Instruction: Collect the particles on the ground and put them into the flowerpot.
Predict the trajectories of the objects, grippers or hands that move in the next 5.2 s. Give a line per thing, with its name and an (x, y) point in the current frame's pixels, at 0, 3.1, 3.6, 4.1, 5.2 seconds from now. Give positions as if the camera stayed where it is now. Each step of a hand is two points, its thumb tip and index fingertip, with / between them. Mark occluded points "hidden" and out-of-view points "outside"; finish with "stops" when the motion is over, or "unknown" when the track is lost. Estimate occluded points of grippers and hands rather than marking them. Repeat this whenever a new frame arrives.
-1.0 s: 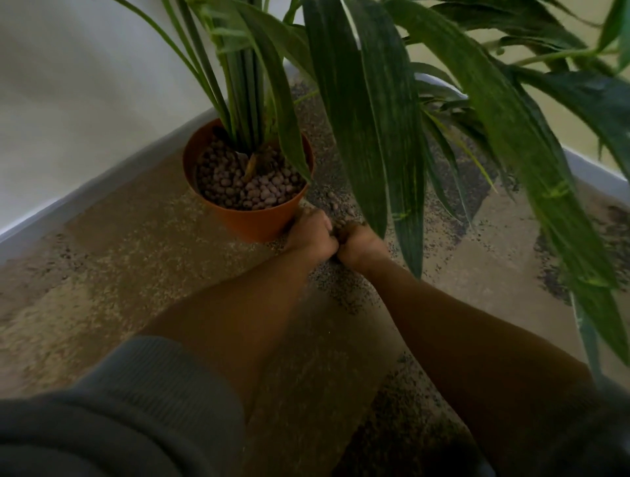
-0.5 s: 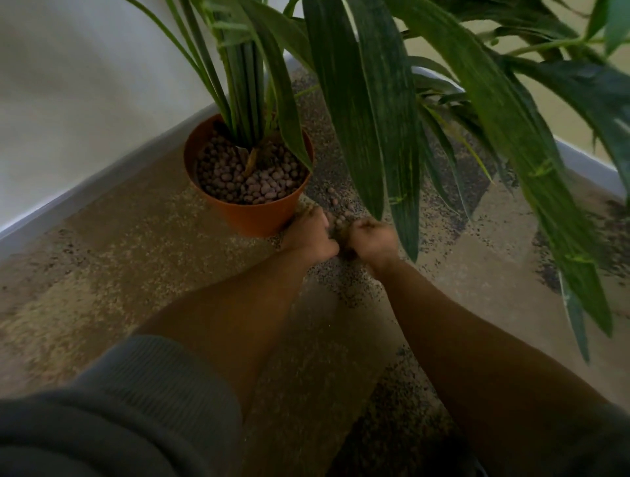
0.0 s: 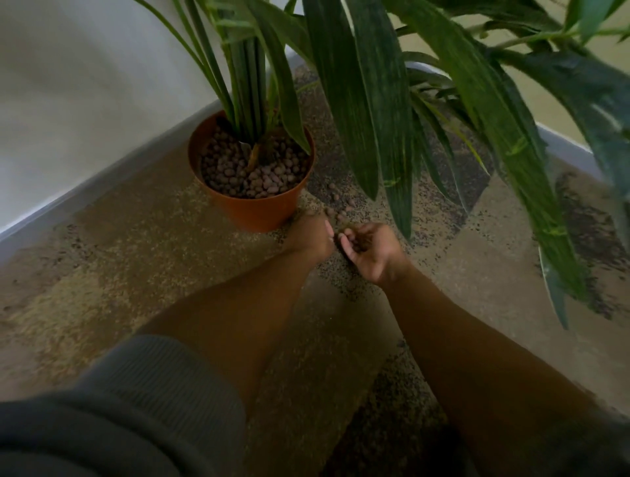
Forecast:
handful of brown clay pebbles: (360, 240) hidden hidden (344, 228) (336, 256)

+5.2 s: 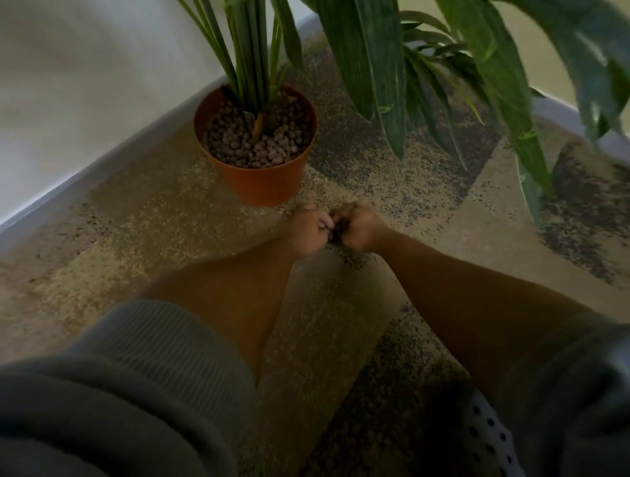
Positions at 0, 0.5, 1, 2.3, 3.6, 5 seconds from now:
handful of brown clay pebbles: (340, 227) (329, 242) (329, 247) (286, 148) hidden hidden
left hand: (320, 232)/(327, 232) (326, 258)/(322, 244) (311, 254)/(317, 254) (215, 148)/(232, 133) (301, 270)/(307, 252) (235, 231)/(248, 211)
right hand: (335, 231)/(334, 225) (322, 264)/(322, 243) (324, 256)/(324, 256) (290, 129)/(274, 120) (318, 266)/(310, 269) (303, 213)/(292, 208)

